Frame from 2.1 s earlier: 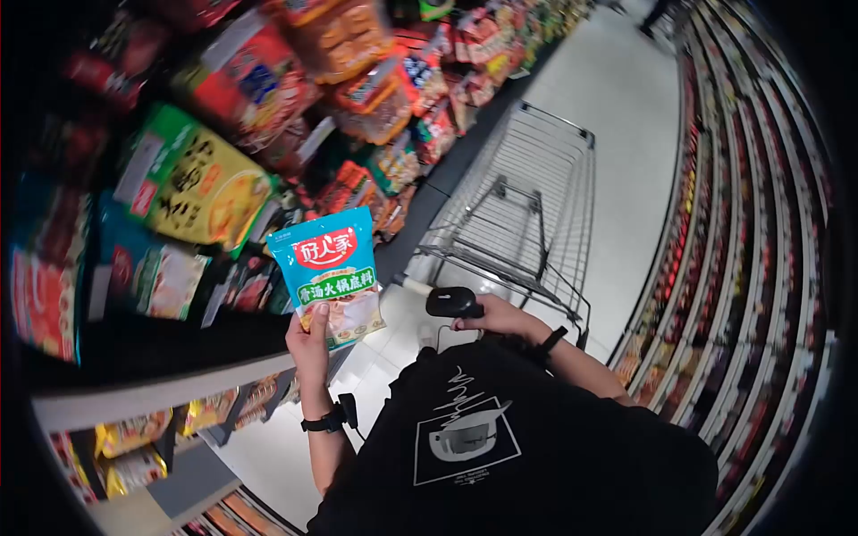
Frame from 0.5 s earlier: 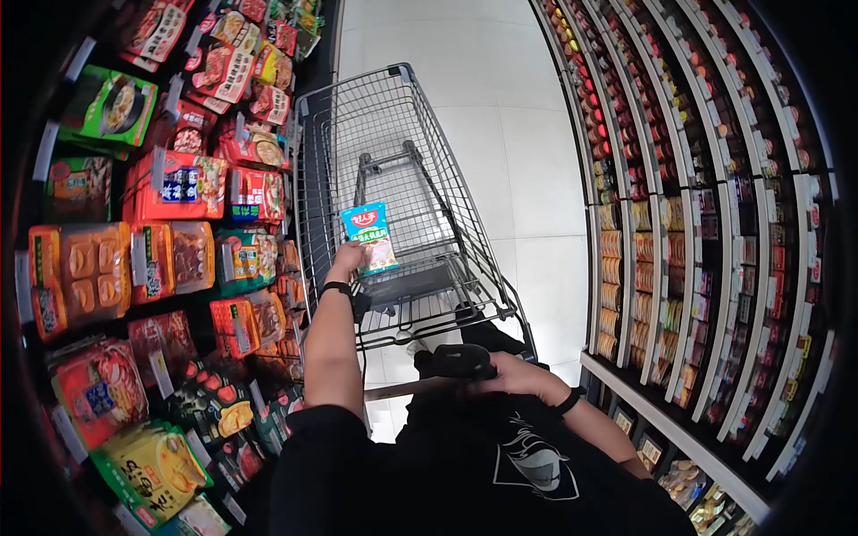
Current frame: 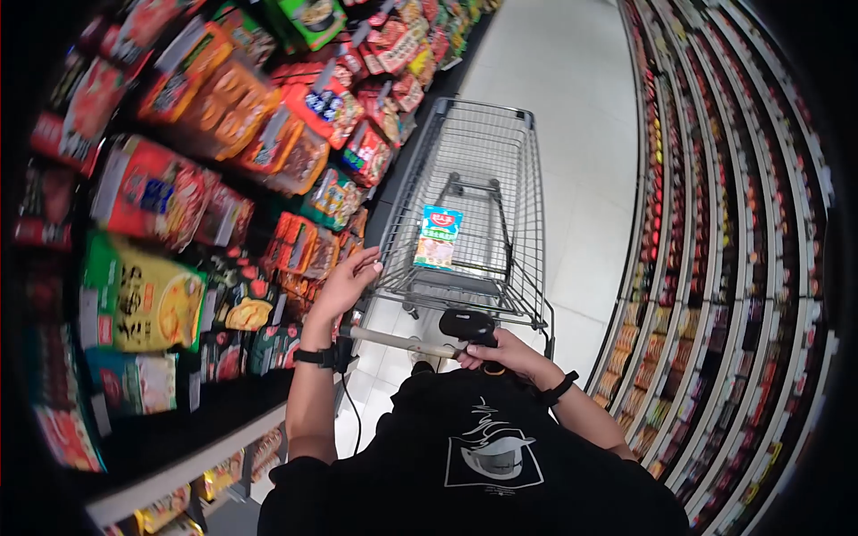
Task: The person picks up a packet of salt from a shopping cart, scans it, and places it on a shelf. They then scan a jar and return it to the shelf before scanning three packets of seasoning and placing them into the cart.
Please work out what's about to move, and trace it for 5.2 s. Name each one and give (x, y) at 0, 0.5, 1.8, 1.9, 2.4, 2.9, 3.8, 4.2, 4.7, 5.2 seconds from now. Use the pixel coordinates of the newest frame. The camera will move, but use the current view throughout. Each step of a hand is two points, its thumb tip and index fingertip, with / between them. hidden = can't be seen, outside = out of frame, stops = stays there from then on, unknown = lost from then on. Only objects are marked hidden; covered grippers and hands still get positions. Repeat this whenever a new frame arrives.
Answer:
blue and red tomato seasoning packet: (67, 431) (67, 431) hidden hidden hidden hidden (503, 222) (471, 228) (478, 245) (485, 238)
black barcode scanner: (468, 326) (300, 364) (270, 486) (266, 480) (252, 470) (247, 466) (288, 400) (311, 401) (316, 420) (310, 410)
left hand: (382, 268)/(380, 252) (323, 382)/(326, 357) (282, 483)/(286, 482) (278, 478)/(283, 480) (266, 471)/(270, 472) (260, 467)/(266, 471) (305, 412)/(304, 414) (332, 414)/(329, 418) (338, 427)/(335, 434) (333, 418)/(333, 426)
right hand: (471, 348)/(462, 349) (323, 394)/(308, 367) (69, 432)/(67, 406) (66, 435)/(65, 409) unknown

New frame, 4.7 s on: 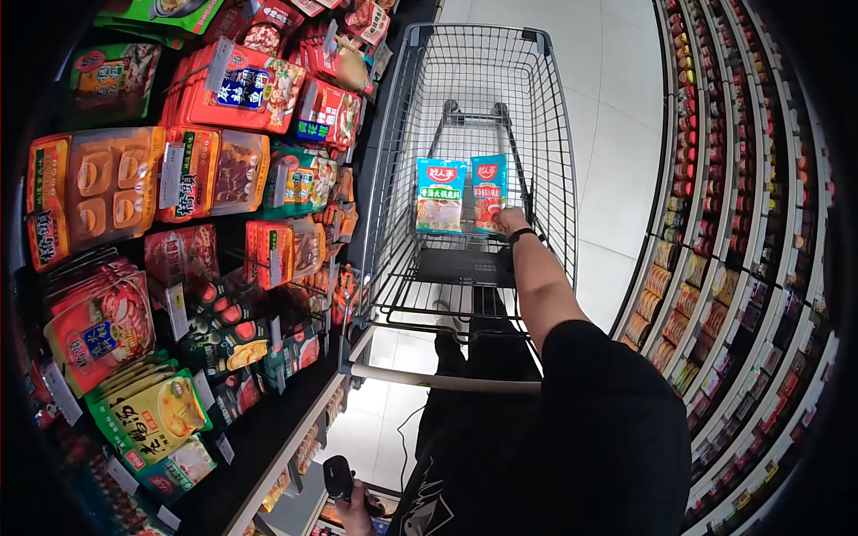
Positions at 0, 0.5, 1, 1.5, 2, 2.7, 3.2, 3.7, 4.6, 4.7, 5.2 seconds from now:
green and yellow duck soup packet: (152, 415) (152, 415) (152, 415) (151, 409) (154, 413) (180, 477) (314, 411) (495, 208) (451, 127) stops
black barcode scanner: (338, 477) (330, 466) (318, 485) (331, 507) (338, 508) (321, 494) (307, 468) (310, 442) (327, 465) (332, 467) (320, 457)
left hand: (358, 484)/(358, 481) (352, 471)/(354, 474) (336, 488)/(341, 489) (345, 508)/(349, 507) (350, 509)/(353, 507) (336, 497)/(338, 494) (323, 473)/(328, 474) (331, 451)/(332, 456) (347, 467)/(353, 479) (351, 470)/(356, 482) (343, 462)/(350, 479)
right hand: (492, 219)/(494, 219) (482, 227)/(493, 227) (399, 325)/(394, 306) (186, 411)/(166, 376) (182, 429)/(173, 402) (197, 494)/(189, 469) (338, 417)/(337, 394) (494, 219)/(492, 207) (451, 151)/(451, 137) (453, 150)/(456, 141) (453, 182)/(451, 173)

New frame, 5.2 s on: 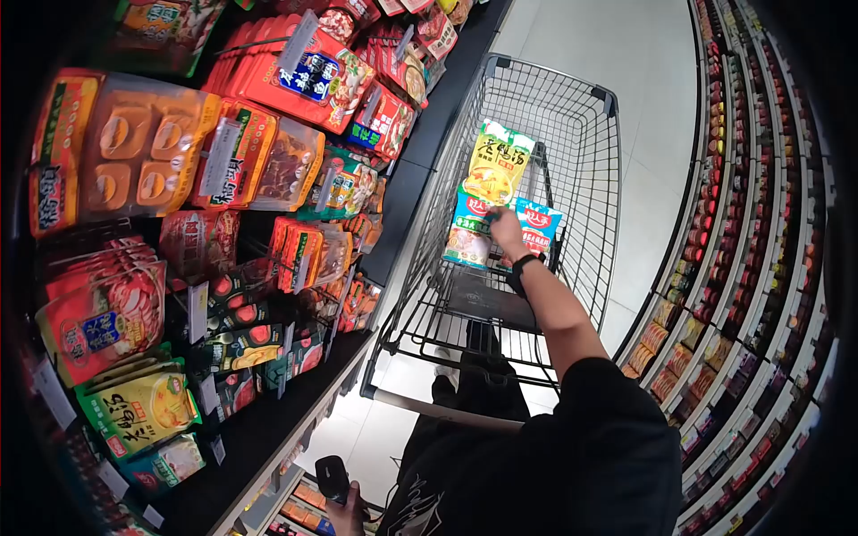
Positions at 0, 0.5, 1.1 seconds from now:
black barcode scanner: (331, 477) (327, 473) (307, 479)
left hand: (355, 484)/(359, 500) (349, 481)/(346, 482) (324, 488)/(319, 479)
right hand: (494, 220)/(493, 210) (434, 337)/(429, 322) (387, 401)/(383, 379)

